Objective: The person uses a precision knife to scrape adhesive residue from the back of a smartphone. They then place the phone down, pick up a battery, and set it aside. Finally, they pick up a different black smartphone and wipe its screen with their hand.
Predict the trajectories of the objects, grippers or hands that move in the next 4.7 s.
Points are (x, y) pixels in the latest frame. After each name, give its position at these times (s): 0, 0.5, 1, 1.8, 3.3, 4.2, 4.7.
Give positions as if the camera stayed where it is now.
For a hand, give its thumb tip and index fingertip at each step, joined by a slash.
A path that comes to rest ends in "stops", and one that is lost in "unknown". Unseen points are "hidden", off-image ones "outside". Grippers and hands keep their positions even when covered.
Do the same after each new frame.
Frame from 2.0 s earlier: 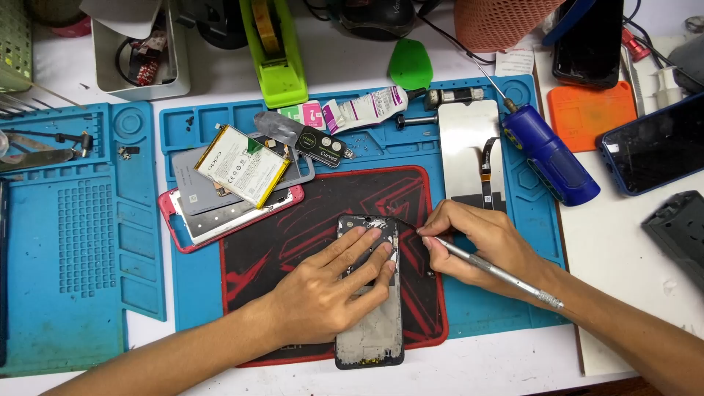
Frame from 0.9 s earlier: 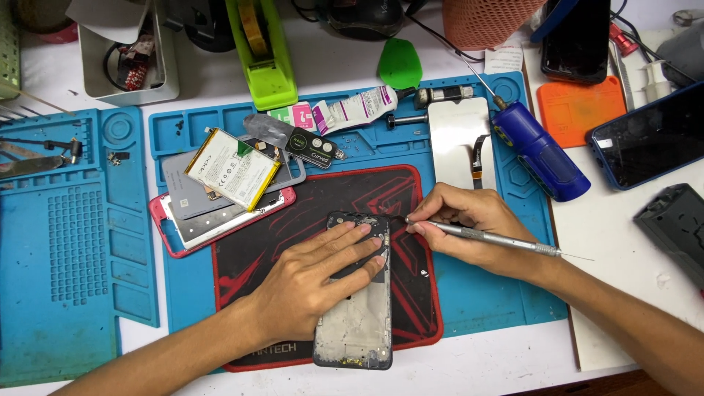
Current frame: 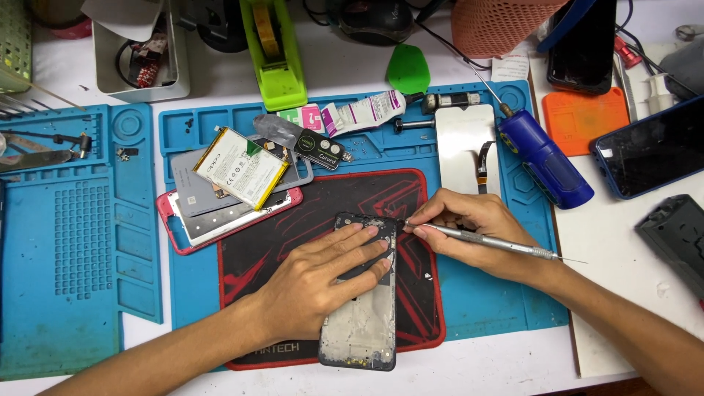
silver precision knife: (482, 239) (484, 248) (487, 247) (454, 306) (485, 277) (470, 267) (480, 255)
left hand: (376, 303)/(389, 266) (375, 297)/(389, 265) (378, 297)/(389, 267) (380, 284)/(396, 266) (375, 281)/(392, 269) (379, 297)/(390, 263) (381, 301)/(389, 262)
right hand: (418, 233)/(412, 227) (419, 236)/(415, 232) (421, 234)/(418, 230) (414, 256)/(422, 266) (421, 238)/(426, 240) (418, 251)/(408, 239) (420, 237)/(414, 226)

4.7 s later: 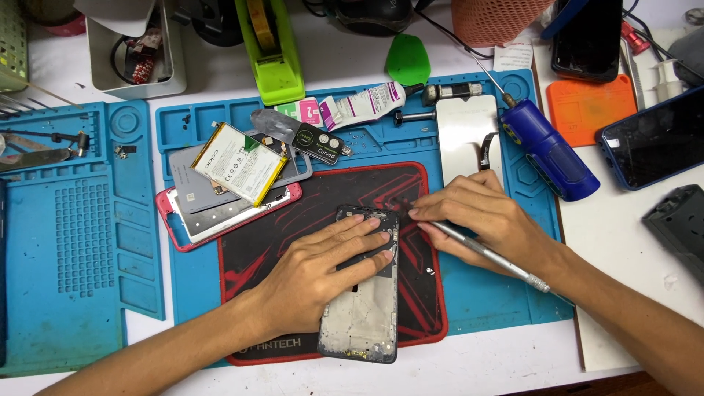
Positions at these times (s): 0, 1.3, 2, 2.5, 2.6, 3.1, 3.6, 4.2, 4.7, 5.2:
stripped smartphone frame: (362, 284) (382, 279) stops
silver precision knife: (482, 250) (485, 265) (476, 275) (475, 280) (470, 273) (474, 275) (481, 279) (473, 283) (462, 272) (464, 278)
left hand: (381, 297)/(390, 257) (382, 280)/(406, 268) stops
right hand: (421, 232)/(414, 220) (419, 243)/(424, 237) (415, 258)/(415, 252) (418, 252)/(423, 255) (413, 250)/(415, 240) (419, 251)/(417, 249) (421, 251)/(427, 251) (418, 251)/(420, 252) (406, 252)/(407, 244) (412, 248)/(410, 246)

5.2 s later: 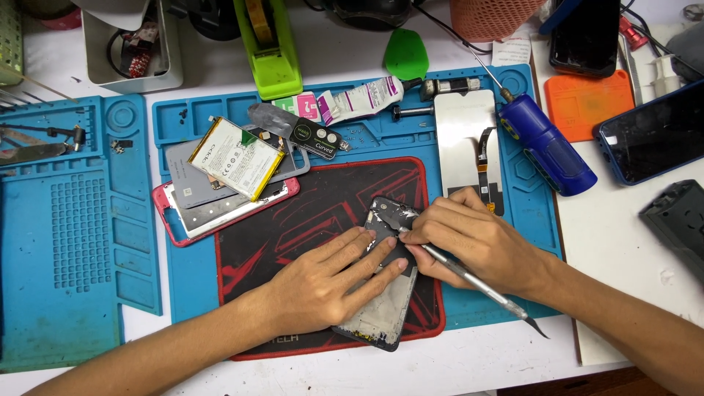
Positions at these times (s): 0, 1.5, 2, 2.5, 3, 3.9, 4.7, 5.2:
silver precision knife: (461, 273) (458, 266) (468, 259) (460, 264) (471, 259) (465, 257) (464, 250) (459, 258)
right hand: (409, 243)/(407, 240) (403, 247)/(403, 239) (411, 230)/(411, 227) (404, 238)/(402, 233) (412, 232)/(416, 228) (410, 229)/(408, 228) (408, 234)/(404, 221) (405, 238)/(401, 230)

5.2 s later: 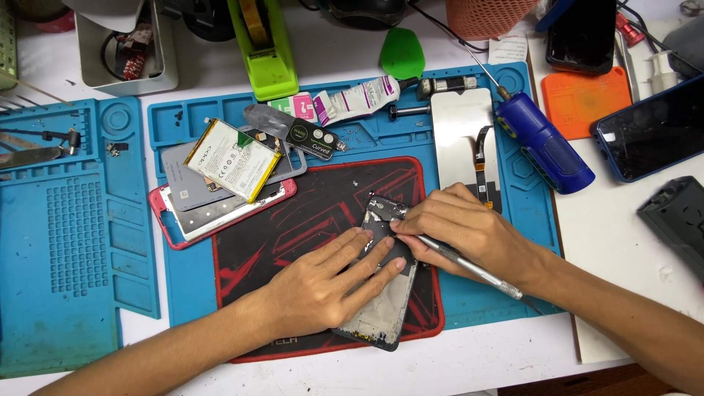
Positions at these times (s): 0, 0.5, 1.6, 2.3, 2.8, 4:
stripped smartphone frame: (378, 273) (379, 273) (392, 296) (397, 307) (380, 271) (382, 270)
silver precision knife: (456, 259) (463, 257) (513, 235) (514, 225) (478, 248) (483, 239)
left hand: (377, 277)/(400, 264) (377, 278)/(401, 265) (389, 312)/(406, 294) (388, 331)/(408, 316) (379, 272)/(402, 262) (377, 275)/(401, 264)
right hand: (402, 238)/(398, 230) (406, 233)/(406, 229) (474, 192)/(475, 183) (477, 189)/(472, 173) (416, 227)/(419, 218) (417, 220)/(422, 214)

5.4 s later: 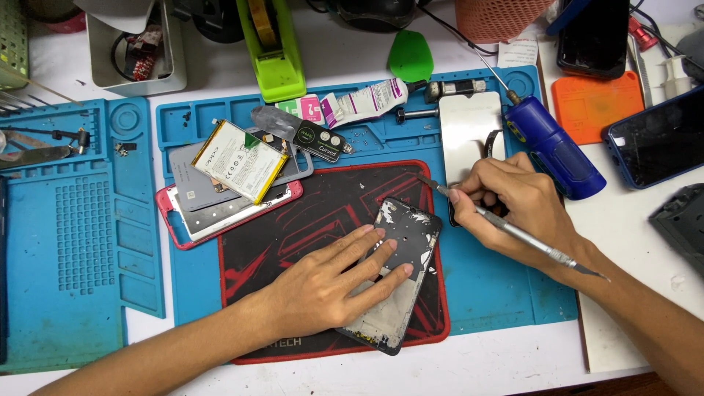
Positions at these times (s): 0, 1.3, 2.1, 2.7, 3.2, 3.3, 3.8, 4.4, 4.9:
silver precision knife: (510, 229) (489, 238) (493, 267) (490, 267) (489, 267) (491, 267) (491, 266) (487, 266) (485, 268)
right hand: (452, 196)/(468, 203) (443, 209)/(419, 198) (432, 240)/(438, 235) (431, 235)/(443, 238) (430, 232)/(442, 236) stops

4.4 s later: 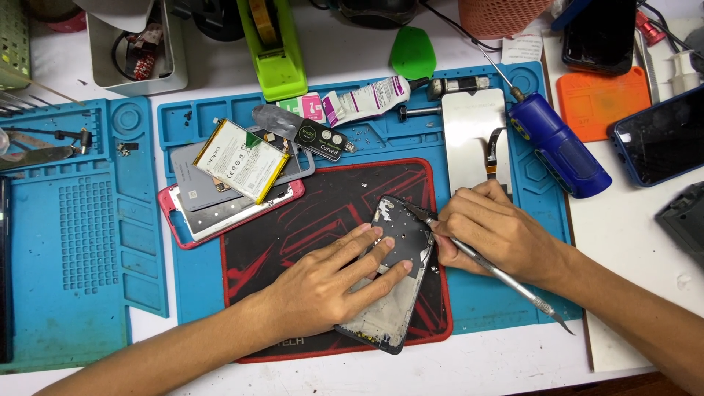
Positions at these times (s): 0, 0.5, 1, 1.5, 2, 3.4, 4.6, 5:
silver precision knife: (489, 266) (488, 268) (485, 266) (486, 265) (485, 266) (473, 252) (501, 247) (502, 245)
right hand: (432, 229)/(445, 235) (432, 228)/(446, 236) (431, 231)/(449, 242) (430, 229)/(449, 240) (429, 230)/(450, 239) (413, 232)/(418, 220) (440, 227)/(436, 215) (441, 225)/(437, 217)

